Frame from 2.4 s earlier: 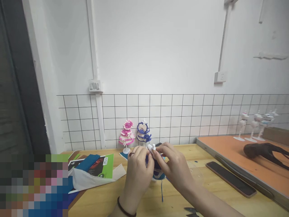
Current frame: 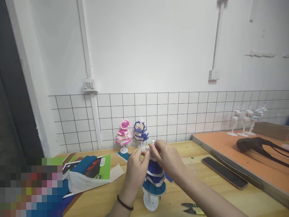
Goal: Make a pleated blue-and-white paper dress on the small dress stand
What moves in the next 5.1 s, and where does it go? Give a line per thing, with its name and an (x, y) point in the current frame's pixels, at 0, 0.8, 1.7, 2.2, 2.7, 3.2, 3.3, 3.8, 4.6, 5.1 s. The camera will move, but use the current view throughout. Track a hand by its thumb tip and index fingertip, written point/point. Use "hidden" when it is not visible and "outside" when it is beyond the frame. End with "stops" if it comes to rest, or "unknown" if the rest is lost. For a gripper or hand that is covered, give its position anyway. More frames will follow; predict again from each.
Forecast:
small dress stand with tiered blue, white and teal paper dress: (154, 177) (153, 176) (150, 179) (148, 189) (149, 182) (151, 182) (152, 183) (150, 184) (152, 183) (149, 184)
left hand: (149, 151)/(149, 159) (144, 148)/(145, 149) (141, 146)/(142, 153) (128, 143)/(130, 151) (143, 151)/(149, 158) (145, 153)/(149, 161) (145, 153)/(149, 161) (138, 149)/(142, 154) (147, 156)/(150, 165) (145, 154)/(147, 165)
right hand: (152, 145)/(157, 155) (153, 146)/(157, 155) (151, 150)/(157, 160) (152, 152)/(159, 163) (154, 147)/(158, 159) (155, 148)/(157, 159) (155, 148)/(158, 159) (157, 148)/(161, 160) (156, 148)/(159, 160) (156, 151)/(162, 164)

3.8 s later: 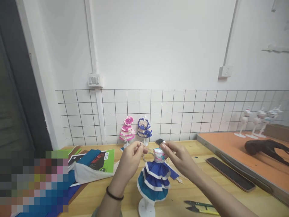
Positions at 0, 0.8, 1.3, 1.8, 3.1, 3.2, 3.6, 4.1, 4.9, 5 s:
small dress stand with tiered blue, white and teal paper dress: (155, 179) (156, 179) (154, 179) (157, 168) (147, 157) (147, 157) (147, 156) stops
small blue and white paper scrap: hidden hidden hidden hidden hidden hidden hidden hidden (172, 164) (177, 170)
left hand: (143, 145)/(147, 149) (152, 152)/(154, 161) (150, 150)/(152, 160) (138, 142)/(142, 140) (134, 141)/(129, 132) (134, 141)/(130, 134) (134, 140)/(132, 137) (138, 143)/(137, 142) (174, 167)/(180, 168) (177, 172)/(186, 172)
right hand: (162, 145)/(166, 157) (162, 145)/(164, 157) (162, 148)/(167, 160) (165, 137)/(158, 139) (145, 131)/(142, 135) (145, 130)/(142, 133) (146, 128)/(143, 131) (148, 129)/(143, 126) (179, 172)/(174, 174) (184, 171)/(180, 173)

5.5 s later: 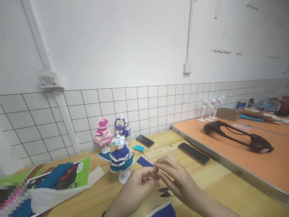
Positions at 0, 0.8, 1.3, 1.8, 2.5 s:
right hand: (161, 174)/(153, 170) (179, 150)/(178, 155) (172, 148)/(171, 145) (175, 153)/(174, 149) (171, 148)/(170, 145)

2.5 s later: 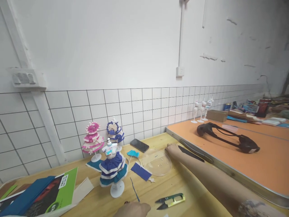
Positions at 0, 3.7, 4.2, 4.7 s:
right hand: (166, 152)/(165, 148) outside outside (161, 211)/(160, 212)

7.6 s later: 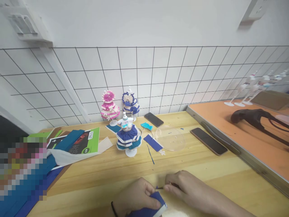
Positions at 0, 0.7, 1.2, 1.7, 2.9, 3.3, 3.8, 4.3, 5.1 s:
long blue paper strip with white edge: (151, 209) (148, 195) (149, 195) (147, 197) (149, 198) (150, 199) (152, 201) (152, 201) (154, 192)
yellow and black thread snips: (160, 188) (162, 181) (162, 181) (160, 182) (161, 182) (161, 182) (161, 184) (163, 179) (207, 206)
left hand: (161, 207)/(160, 208) (161, 182)/(158, 182) (162, 188)/(158, 184) (159, 188)/(158, 186) (160, 185)/(160, 189) (161, 186)/(161, 190) (164, 190)/(165, 196) (163, 191)/(163, 196) (151, 169)/(151, 166)
right hand: (166, 185)/(173, 197) (165, 180)/(164, 192) (166, 180)/(164, 192) (163, 182)/(164, 195) (163, 183)/(163, 195) (164, 182)/(163, 195) (163, 183)/(164, 197) (166, 177)/(167, 191) (161, 189)/(159, 172)

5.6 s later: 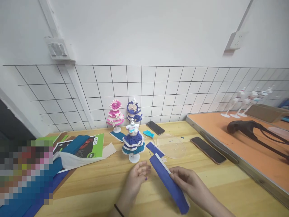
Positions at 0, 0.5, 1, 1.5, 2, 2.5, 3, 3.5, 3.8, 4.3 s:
long blue paper strip with white edge: (170, 184) (163, 191) (160, 183) (153, 153) (139, 138) (139, 138) (142, 140) (153, 140) (159, 146) (168, 150)
left hand: (151, 173)/(148, 163) (155, 172)/(153, 177) (148, 166)/(148, 176) (125, 132)/(120, 127) (122, 127)/(125, 128) (124, 129)/(127, 131) (130, 133)/(130, 136) (126, 130)/(124, 128) (133, 126)/(128, 119) (136, 121)/(136, 121)
right hand: (169, 173)/(166, 178) (164, 181)/(165, 191) (155, 175)/(157, 180) (150, 145)/(151, 152) (139, 130)/(141, 136) (138, 130)/(141, 135) (140, 132)/(141, 135) (146, 133)/(149, 138) (152, 138)/(155, 143) (162, 141)/(162, 146)

